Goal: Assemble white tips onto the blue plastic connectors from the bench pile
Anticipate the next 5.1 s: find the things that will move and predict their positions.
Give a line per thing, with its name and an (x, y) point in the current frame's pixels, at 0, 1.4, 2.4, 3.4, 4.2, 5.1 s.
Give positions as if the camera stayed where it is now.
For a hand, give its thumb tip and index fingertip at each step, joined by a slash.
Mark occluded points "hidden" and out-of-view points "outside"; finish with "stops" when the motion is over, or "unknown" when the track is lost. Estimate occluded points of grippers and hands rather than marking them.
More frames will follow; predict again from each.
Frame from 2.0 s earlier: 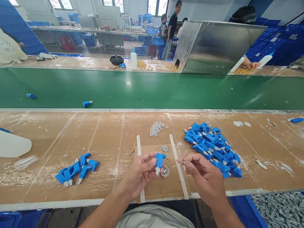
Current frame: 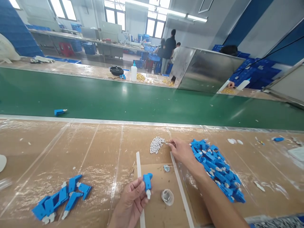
blue plastic connector: (148, 183) (171, 177) (176, 187) (132, 109) (125, 112) (125, 112)
blue plastic connector: hidden hidden hidden hidden (195, 152) (158, 180)
left hand: (147, 183)/(148, 179) (181, 181)/(183, 179) (179, 188)/(182, 192) (157, 110)/(153, 106) (194, 156)/(193, 153) (159, 176)/(156, 178)
right hand: (171, 144)/(169, 145) (195, 188)/(190, 189) (194, 202)/(186, 205) (226, 196)/(224, 201) (220, 195)/(218, 200) (176, 193)/(175, 200)

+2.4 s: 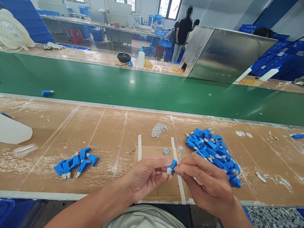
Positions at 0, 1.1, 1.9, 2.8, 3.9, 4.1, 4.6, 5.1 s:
blue plastic connector: (172, 167) (155, 88) (82, 91) stops
blue plastic connector: hidden hidden (193, 137) (154, 156) (166, 174) (166, 174) (151, 164) (145, 163)
left hand: (171, 162)/(173, 166) (160, 95)/(156, 92) (192, 141)/(191, 138) (154, 153)/(152, 155) (167, 167)/(174, 167) (167, 168)/(174, 167) (152, 160)/(156, 157) (145, 159)/(149, 156)
right hand: (183, 174)/(174, 172) (215, 174)/(213, 179) (210, 173)/(209, 178) (169, 169)/(168, 174) (182, 164)/(181, 166) (181, 166)/(179, 167) (176, 166)/(175, 168) (163, 137)/(162, 138)

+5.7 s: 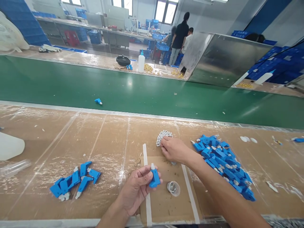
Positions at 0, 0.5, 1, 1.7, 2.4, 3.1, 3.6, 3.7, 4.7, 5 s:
blue plastic connector: (155, 178) (164, 176) (171, 178) (174, 187) (179, 190) (174, 186) (128, 114) (121, 104) stops
blue plastic connector: hidden hidden hidden hidden hidden hidden hidden hidden (238, 187) (222, 189)
small white tip: hidden (180, 167) (192, 176) hidden hidden hidden hidden hidden hidden hidden
left hand: (154, 174)/(157, 170) (169, 174)/(174, 169) (184, 179)/(188, 176) (185, 184)/(186, 194) (193, 187)/(193, 198) (198, 182)/(190, 183) (169, 102)/(165, 96) (179, 116)/(178, 112) (253, 189)/(238, 192) (238, 196)/(217, 186)
right hand: (164, 148)/(164, 150) (182, 166)/(180, 166) (195, 177)/(191, 180) (197, 192)/(193, 198) (198, 192)/(195, 196) (191, 185)/(198, 187) (242, 210)/(239, 217) (249, 208)/(243, 214) (246, 194)/(228, 169) (224, 194)/(213, 175)

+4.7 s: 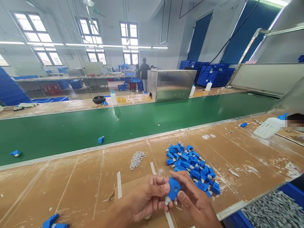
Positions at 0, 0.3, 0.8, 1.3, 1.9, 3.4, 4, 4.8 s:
blue plastic connector: (173, 189) (160, 196) (131, 196) (133, 195) (140, 201) (137, 208) (126, 204) (121, 196)
left hand: (172, 187)/(175, 194) (159, 197)/(159, 195) (130, 193)/(135, 181) (132, 193)/(138, 185) (138, 199)/(144, 200) (135, 209)/(142, 200) (125, 202)/(130, 196) (120, 197)/(125, 188)
right hand: (180, 193)/(171, 175) (165, 200)/(157, 185) (152, 212)/(151, 210) (149, 205)/(148, 210) (159, 194)/(157, 197) (157, 202)/(156, 207) (147, 159)/(149, 160) (141, 166)/(143, 169)

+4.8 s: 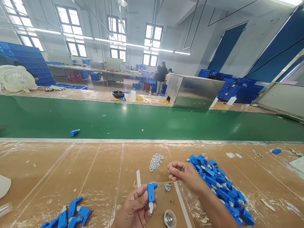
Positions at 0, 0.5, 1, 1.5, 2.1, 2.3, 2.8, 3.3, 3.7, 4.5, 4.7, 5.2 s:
blue plastic connector: (152, 193) (158, 184) (165, 190) (177, 200) (181, 206) (182, 208) (192, 220) (170, 210) (165, 211) (117, 130) stops
blue plastic connector: hidden hidden hidden hidden hidden hidden hidden hidden hidden hidden (196, 168) (186, 175)
small white tip: hidden (183, 183) (181, 201) hidden hidden hidden hidden (176, 208) hidden hidden hidden hidden
left hand: (151, 193)/(154, 186) (164, 187)/(166, 178) (170, 194)/(170, 179) (173, 200)/(180, 202) (173, 202)/(179, 207) (174, 203)/(180, 209) (184, 209)/(187, 217) (174, 203)/(181, 207) (180, 204)/(186, 207) (186, 154)/(184, 151) (199, 175)/(198, 172) (192, 175)/(184, 173)
right hand: (169, 167)/(169, 171) (185, 183)/(181, 182) (182, 201)/(181, 204) (185, 202)/(182, 208) (187, 211)/(180, 212) (187, 209)/(181, 213) (190, 216)/(188, 224) (186, 207)/(190, 204) (177, 207)/(182, 200) (249, 221)/outside (249, 221)/outside (207, 212)/(206, 219)

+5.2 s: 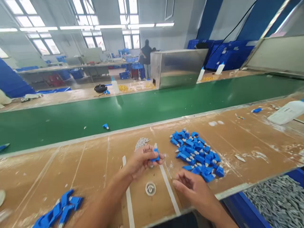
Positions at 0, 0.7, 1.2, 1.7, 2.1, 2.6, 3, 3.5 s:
blue plastic connector: (156, 155) (134, 169) (141, 181) (149, 189) (149, 189) (145, 188) (125, 187) (113, 182)
thin wooden stick: hidden hidden (157, 184) (153, 183) (154, 180) (154, 180) (155, 176) hidden
left hand: (159, 154)/(155, 153) (135, 167)/(132, 170) (139, 176)/(144, 176) (148, 183)/(154, 187) (148, 183)/(154, 189) (142, 181)/(148, 185) (123, 182)/(128, 179) (111, 181)/(116, 177)
right hand: (174, 180)/(176, 185) (151, 188)/(149, 192) (161, 179)/(160, 181) (162, 181)/(158, 181) (162, 179)/(157, 178) (162, 179)/(158, 180) (155, 174)/(153, 171) (148, 146)/(148, 148)

